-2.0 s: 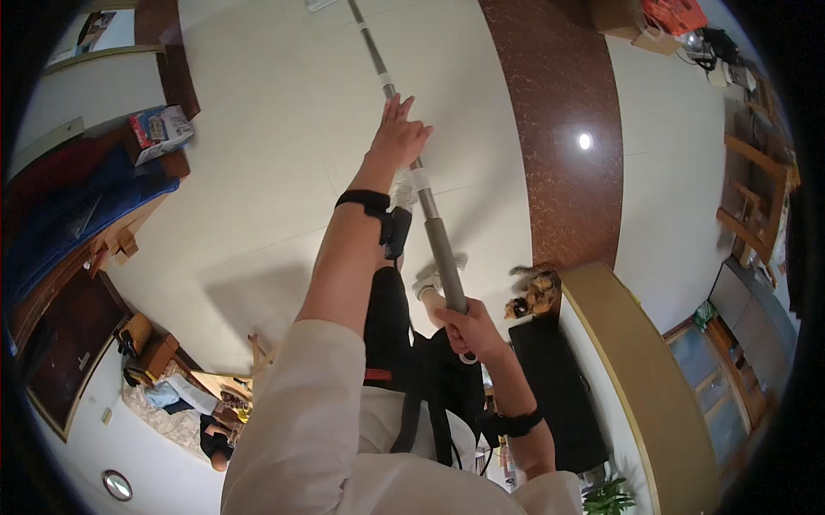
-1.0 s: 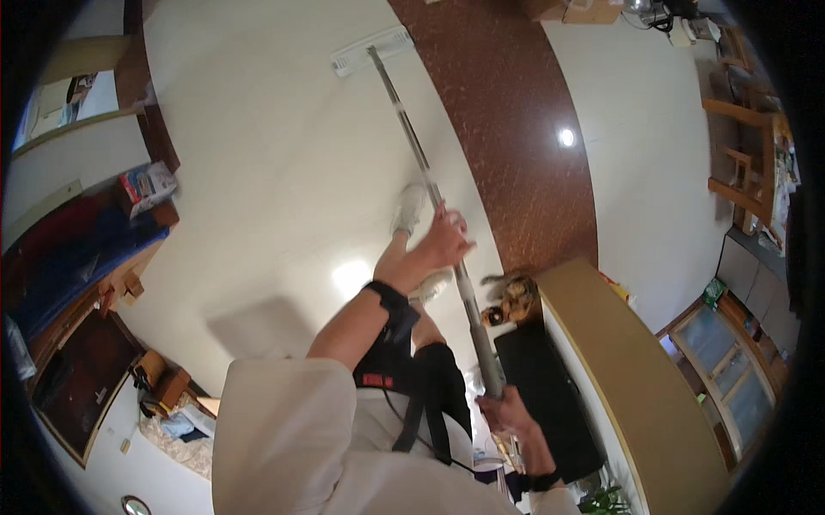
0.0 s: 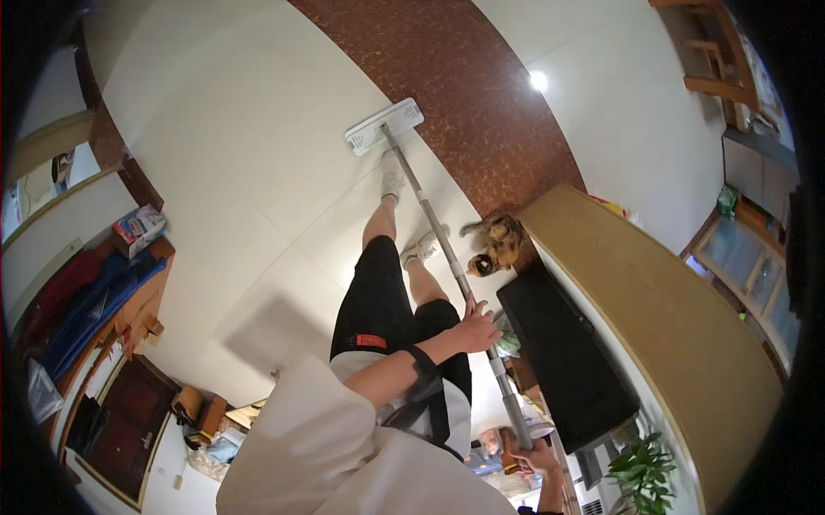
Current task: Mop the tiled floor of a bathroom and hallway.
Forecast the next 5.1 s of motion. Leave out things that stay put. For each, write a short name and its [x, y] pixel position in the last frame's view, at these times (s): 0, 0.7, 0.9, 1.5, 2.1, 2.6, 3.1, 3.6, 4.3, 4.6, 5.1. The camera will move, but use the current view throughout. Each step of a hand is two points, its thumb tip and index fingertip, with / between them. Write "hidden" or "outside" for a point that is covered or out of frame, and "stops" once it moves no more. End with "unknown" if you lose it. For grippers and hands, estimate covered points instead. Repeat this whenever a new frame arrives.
flat mop with metal handle: [423, 201] [422, 174] [445, 195] [435, 66] [426, 209] [455, 126] [427, 189] [433, 219] [382, 243] [390, 244] [514, 200]
left hand: [495, 337]/[493, 336] [456, 225]/[446, 227] [487, 292]/[474, 288] [458, 125]/[443, 128] [434, 306]/[421, 301] [445, 187]/[431, 180] [412, 286]/[398, 280] [408, 287]/[398, 272] [333, 329]/[320, 316] [333, 325]/[319, 307] [482, 236]/[467, 224]
right hand: [508, 452]/[515, 453] [467, 379]/[479, 389] [484, 437]/[488, 444] [467, 293]/[465, 313] [424, 449]/[405, 465] [417, 345]/[394, 369] [364, 433]/[353, 455] [321, 420]/[300, 438] [241, 430]/[225, 446] [235, 420]/[214, 434] [368, 334]/[333, 343]

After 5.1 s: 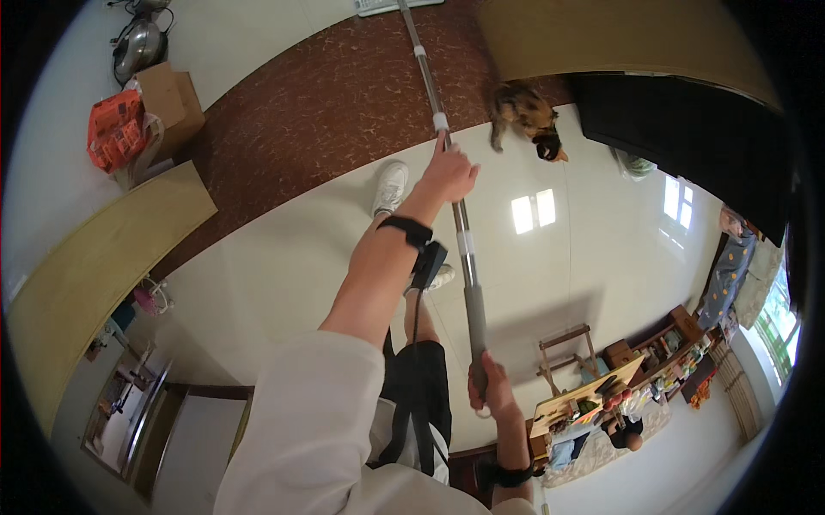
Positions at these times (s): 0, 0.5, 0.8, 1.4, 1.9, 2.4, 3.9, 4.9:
flat mop with metal handle: [441, 124] [478, 246] [452, 188] [399, 167] [304, 96] [221, 56] [324, 77] outside
left hand: [476, 168]/[461, 174] [516, 343]/[497, 345] [498, 248]/[479, 254] [458, 231]/[444, 242] [372, 129]/[366, 136] [271, 67]/[269, 80] [386, 135]/[372, 159] outside
right hand: [487, 351]/[472, 382] [519, 460]/[508, 480] [529, 409]/[523, 434] [523, 415]/[522, 434] [487, 288]/[490, 354] [302, 176]/[304, 250] [447, 423]/[412, 441] [216, 20]/[183, 55]

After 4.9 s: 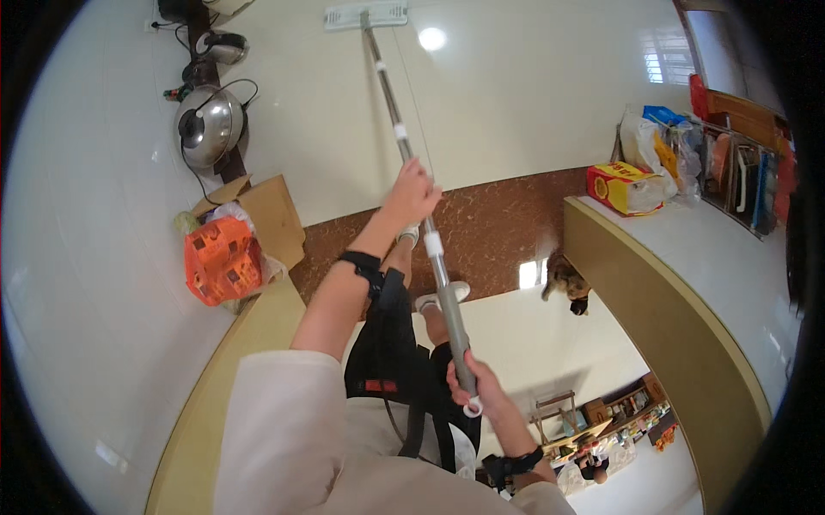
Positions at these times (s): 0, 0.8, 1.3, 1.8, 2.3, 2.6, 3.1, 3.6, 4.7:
flat mop with metal handle: [402, 136] [356, 136] [287, 9] [388, 163] [402, 20] outside [469, 29] [558, 167] [565, 108]
left hand: [439, 186]/[427, 194] [403, 201]/[388, 208] [323, 48]/[314, 59] [433, 298]/[412, 302] [428, 78]/[418, 83] outside [523, 137]/[506, 112] [601, 295]/[586, 289] [611, 249]/[599, 232]
right hand: [474, 352]/[457, 379] [451, 374]/[428, 397] [316, 172]/[298, 205] [444, 465]/[426, 481] [476, 242]/[455, 277] [480, 70]/[461, 98] [588, 248]/[564, 285] [641, 399]/[618, 416] [639, 329]/[617, 344]

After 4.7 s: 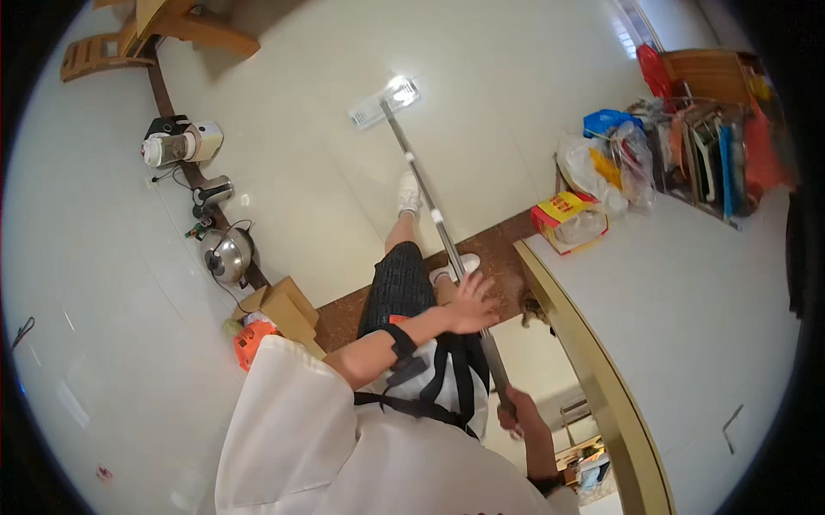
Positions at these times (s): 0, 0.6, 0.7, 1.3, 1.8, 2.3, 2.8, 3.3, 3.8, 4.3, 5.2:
flat mop with metal handle: [436, 216] [426, 154] [404, 111] [393, 88] [487, 260] [477, 150] [448, 38] [502, 175] [493, 56] outside outside
left hand: [494, 320]/[494, 302] [490, 244]/[489, 232] [473, 189]/[469, 179] [446, 168]/[440, 161] [515, 389]/[508, 388] [509, 263]/[500, 261] [477, 106]/[463, 107] [540, 321]/[520, 315] [544, 173]/[525, 171] outside/[468, 5] outside
right hand: [511, 385]/[495, 395] [508, 328]/[491, 338] [495, 273]/[479, 285] [453, 220]/[438, 236] [516, 435]/[497, 440] [524, 319]/[506, 326] [502, 144]/[484, 159] [552, 384]/[528, 400] [575, 226]/[554, 252] [509, 12]/[497, 27] outside

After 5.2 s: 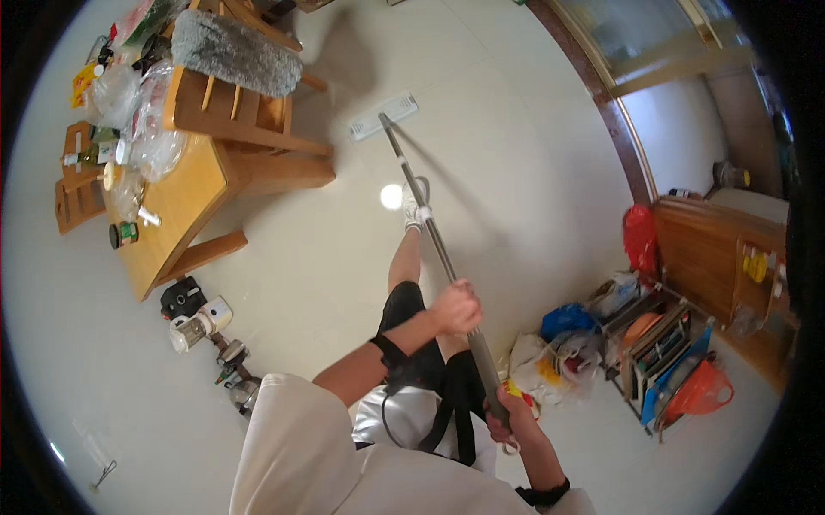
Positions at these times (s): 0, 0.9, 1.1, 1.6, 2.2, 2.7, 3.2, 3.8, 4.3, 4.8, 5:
flat mop with metal handle: [425, 214] [419, 141] [475, 220] [487, 192] [488, 60] [595, 179] [570, 95] [570, 84] [638, 180] [593, 56] [585, 40]
left hand: [477, 315]/[467, 314] [472, 224]/[462, 225] [531, 355]/[522, 348] [511, 307]/[511, 304] [525, 112]/[516, 118] [657, 268]/[646, 277] [603, 148]/[597, 151] [611, 141]/[602, 146] [692, 280]/[689, 279] [618, 109]/[610, 110] [609, 82]/[601, 85]
right hand: [503, 386]/[487, 407] [505, 301]/[490, 328] [558, 433]/[538, 454] [552, 384]/[530, 406] [574, 163]/[565, 186] [705, 325]/[700, 350] [667, 194]/[664, 216] [672, 189]/[670, 210] [742, 311]/[739, 333] [687, 146]/[688, 162] [678, 121]/[681, 138]

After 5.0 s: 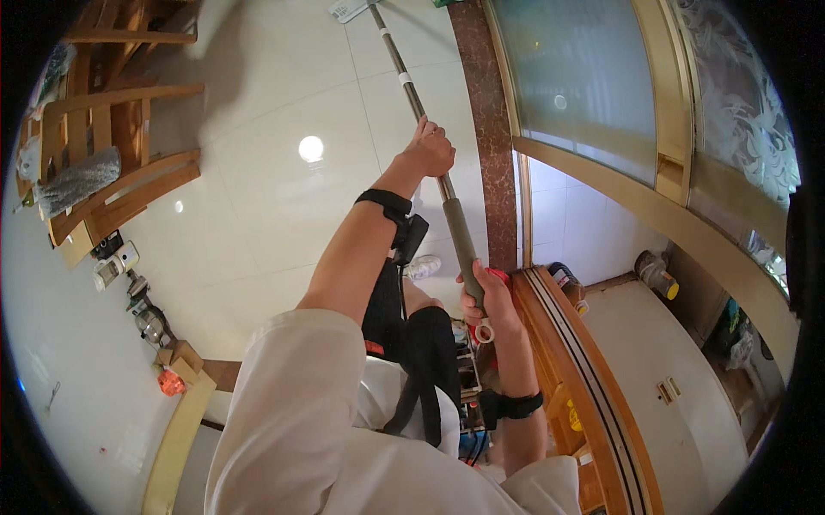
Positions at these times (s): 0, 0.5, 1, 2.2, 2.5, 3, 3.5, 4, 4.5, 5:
flat mop with metal handle: [414, 99] [470, 289] [471, 209] [320, 308] [344, 252] [309, 240] [212, 312] [229, 257] [216, 288] [212, 362]
left hand: [449, 153]/[442, 152] [487, 384]/[482, 381] [492, 290]/[478, 287] [298, 386]/[288, 374] [321, 308]/[311, 296] [284, 280]/[277, 268] [189, 364]/[183, 353] [218, 289]/[215, 279] [209, 313]/[205, 302] [212, 397]/[206, 389]
right hand: [480, 262]/[464, 286] [492, 461]/[476, 476] [485, 393]/[465, 406] [271, 453]/[249, 457] [264, 382]/[239, 382] [222, 344]/[201, 342] [160, 415]/[145, 413] [179, 348]/[162, 346] [177, 368]/[166, 367] [196, 443]/[192, 445]

